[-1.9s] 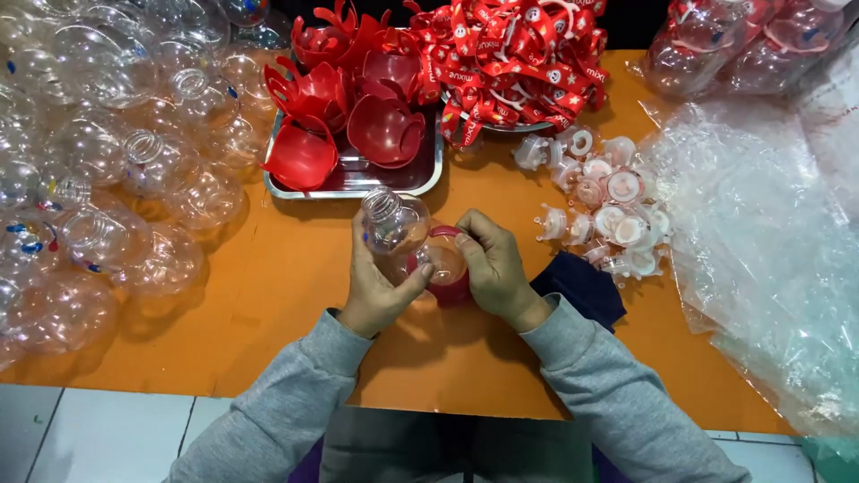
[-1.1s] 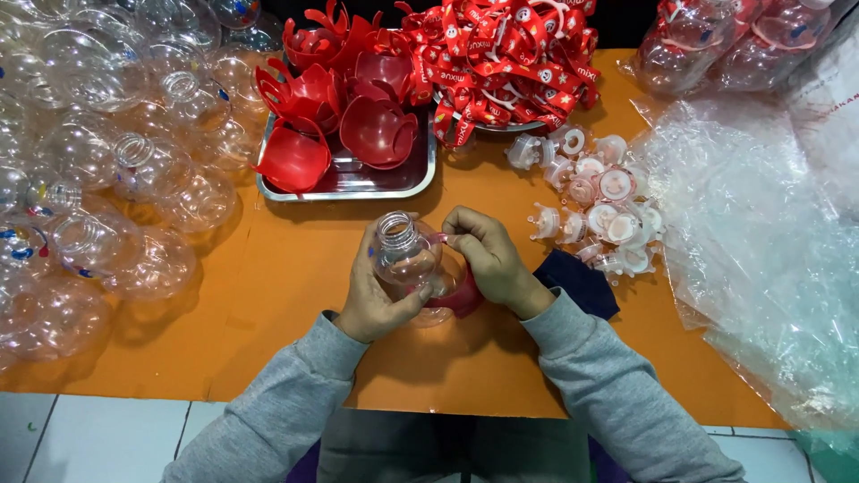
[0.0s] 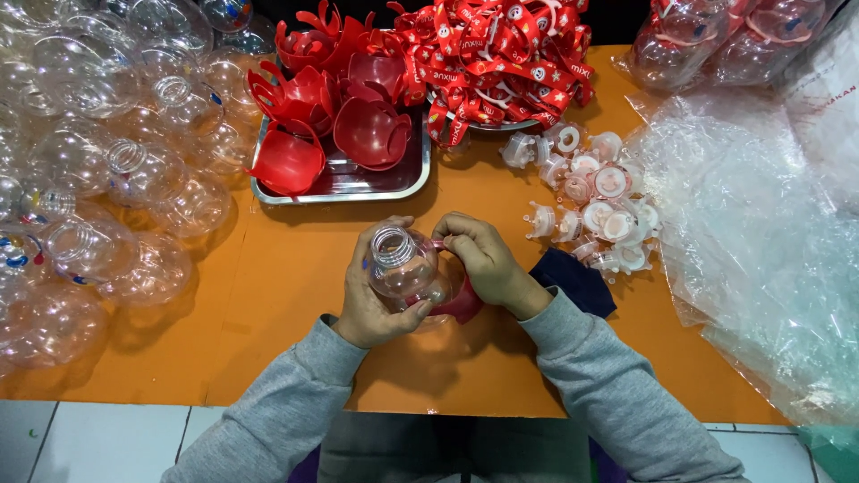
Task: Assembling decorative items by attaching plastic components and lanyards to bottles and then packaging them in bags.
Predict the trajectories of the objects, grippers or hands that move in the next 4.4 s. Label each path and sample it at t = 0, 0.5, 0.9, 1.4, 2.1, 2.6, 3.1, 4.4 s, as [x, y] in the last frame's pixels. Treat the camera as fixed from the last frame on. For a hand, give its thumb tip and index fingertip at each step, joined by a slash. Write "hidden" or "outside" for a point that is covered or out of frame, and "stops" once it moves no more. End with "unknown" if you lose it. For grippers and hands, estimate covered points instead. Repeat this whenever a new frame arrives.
clear plastic bottle: [407, 272] [397, 248] [417, 245] [410, 250] [423, 254] [423, 248] [426, 243] [426, 239]
red plastic bottle sleeve: [456, 294] [428, 264] [427, 274] [410, 282] [426, 288] [425, 281] [428, 276] [395, 209]
left hand: [432, 306]/[401, 226] [435, 267]/[385, 209] [398, 274]/[377, 200] [433, 283]/[382, 208] [446, 298]/[409, 223] [443, 288]/[403, 211] [448, 289]/[407, 205] [430, 280]/[403, 200]
right hand: [447, 238]/[435, 253] [457, 209]/[432, 213] [395, 305]/[420, 193] [407, 310]/[410, 212] [420, 305]/[429, 207] [419, 298]/[430, 207] [414, 295]/[431, 216] [472, 133]/[477, 120]

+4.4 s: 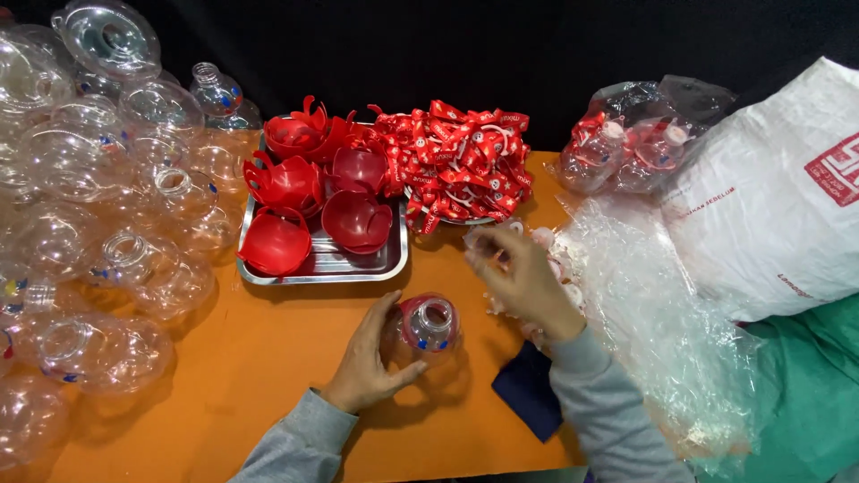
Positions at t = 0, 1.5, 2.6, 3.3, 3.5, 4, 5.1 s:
red plastic bottle sleeve: [409, 315] [434, 305] stops
red lanyard with pink ring: hidden [568, 97] [462, 362] [448, 378] [452, 375] [449, 384] [416, 368]
left hand: [426, 364]/[399, 292] [386, 329]/[386, 302] [422, 312]/[423, 344] [369, 322]/[387, 346] [429, 349]/[448, 366] [444, 368]/[437, 369] [427, 329]/[418, 332]
right hand: [466, 256]/[466, 240] [651, 15]/[645, 29] [524, 338]/[496, 314] [539, 391]/[531, 403] [514, 409]/[473, 321] [469, 356]/[466, 372] [458, 313]/[462, 326]

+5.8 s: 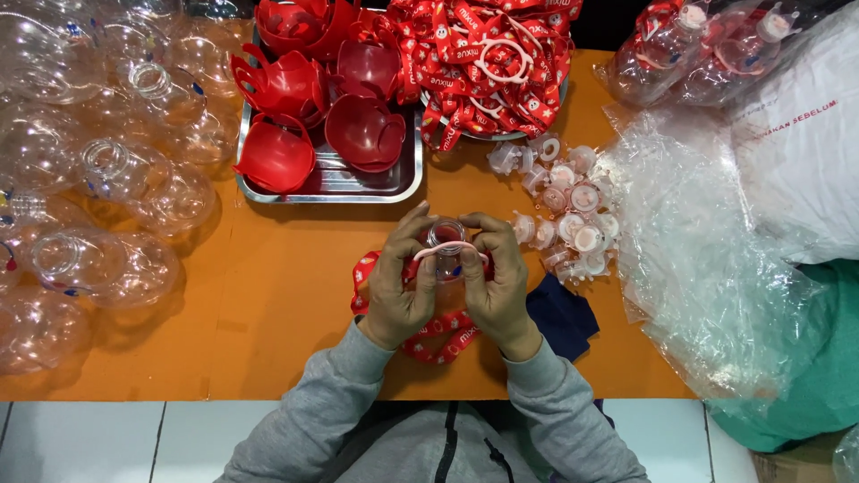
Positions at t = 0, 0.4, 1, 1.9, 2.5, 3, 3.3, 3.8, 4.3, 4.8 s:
clear plastic bottle: [447, 252] [447, 252] [447, 252] [444, 306] [447, 283] [444, 282] [448, 278] [444, 282] [445, 280] [456, 233]
red plastic bottle sleeve: [442, 235] [442, 235] [442, 235] [449, 279] [450, 259] [443, 257] [445, 251] [440, 254] [429, 282] [460, 261]
red lanyard with pink ring: [427, 302] [427, 304] [433, 312] [432, 334] [442, 319] [434, 320] [436, 318] [444, 325] [440, 322] [435, 313]
left hand: [431, 257]/[428, 255] [421, 251]/[418, 250] [416, 243]/[411, 252] [410, 283]/[406, 291] [403, 256]/[400, 268] [407, 266]/[400, 273] [400, 261]/[406, 251] [456, 331]/[413, 234] [459, 310]/[430, 245] [463, 264]/[431, 191]
right hand: [468, 249]/[470, 263] [468, 244]/[470, 260] [472, 243]/[465, 270] [474, 278]/[473, 306] [476, 257]/[473, 290] [479, 262]/[476, 288] [498, 248]/[481, 271] [497, 259]/[476, 264] [477, 234]/[476, 243] [435, 278]/[456, 183]

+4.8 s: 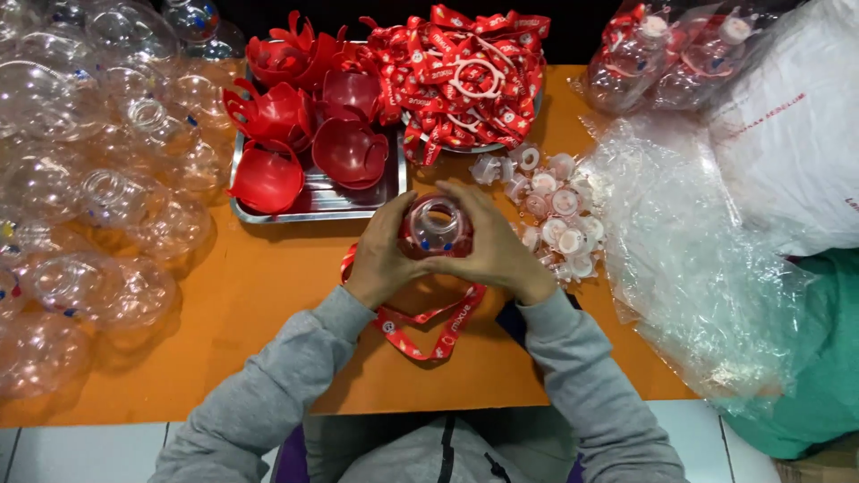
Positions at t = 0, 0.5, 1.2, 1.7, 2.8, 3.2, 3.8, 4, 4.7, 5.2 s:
clear plastic bottle: [436, 229] [438, 225] [450, 228] [449, 229] [444, 237] [440, 237] [450, 242] stops
translucent white crown cap: [509, 230] [509, 230] [509, 230] [509, 230] [509, 230] [508, 234] [498, 200] [471, 218] [451, 225] [453, 226]
left hand: [450, 264]/[414, 194] [444, 262]/[422, 201] [427, 254]/[427, 217] [407, 247]/[422, 217] [445, 272]/[424, 197] [442, 272]/[427, 199] [452, 279]/[438, 206] stops
right hand: [419, 275]/[435, 183] [419, 266]/[448, 186] [425, 259]/[446, 196] [422, 259]/[447, 197] [545, 195]/[555, 181] [501, 254]/[504, 206] [502, 215]/[503, 168] [467, 236]/[480, 181] [456, 260]/[494, 177] [450, 252]/[497, 178]

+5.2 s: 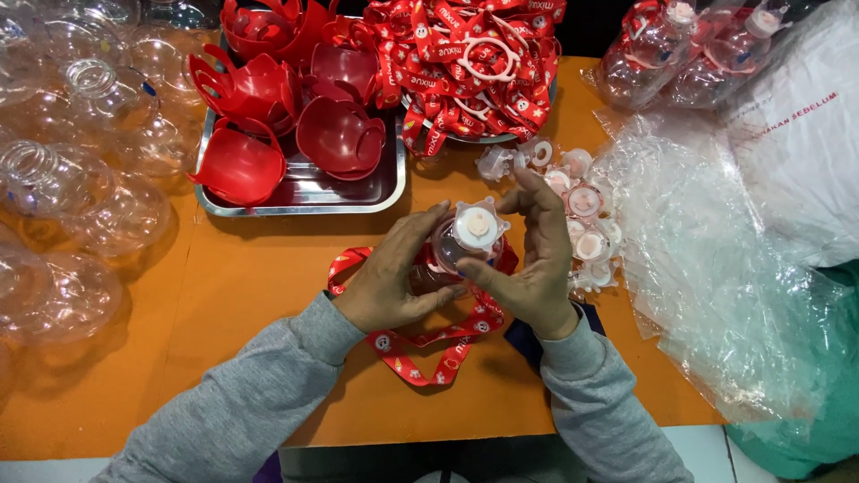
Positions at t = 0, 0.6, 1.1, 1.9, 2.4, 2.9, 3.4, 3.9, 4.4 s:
translucent white crown cap: [476, 225] [479, 224] [478, 221] [577, 180] [515, 214] stops
translucent pink crown cap: hidden hidden hidden hidden hidden [602, 206] [594, 203] [598, 186] hidden
right hand: [460, 260]/[522, 169] [471, 264]/[527, 163] [464, 259]/[536, 155] [546, 190]/[596, 150] [565, 203]/[591, 158] [585, 202]/[597, 192] [597, 192]/[589, 182] [624, 180]/[619, 172] [551, 206]/[557, 199]

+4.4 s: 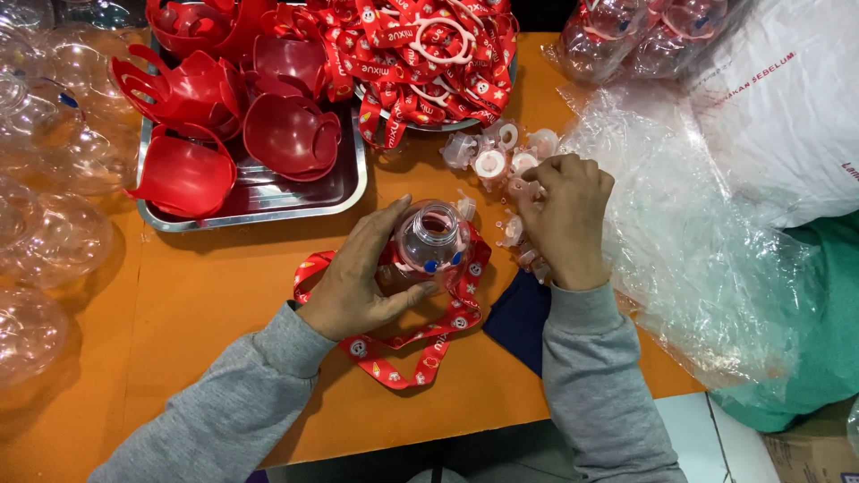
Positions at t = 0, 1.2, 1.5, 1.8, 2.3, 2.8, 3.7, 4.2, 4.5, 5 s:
translucent pink crown cap: [529, 195] [512, 204] [448, 218] [438, 225] [440, 225] [441, 225] [443, 223] stops
right hand: [521, 191]/[526, 183] [517, 182]/[516, 186] [454, 191]/[460, 189] [445, 198]/[451, 194] [429, 254]/[437, 167] [431, 257]/[442, 151] [430, 264]/[441, 167] [447, 251]/[441, 157] [440, 252]/[449, 152] [430, 248]/[451, 156]

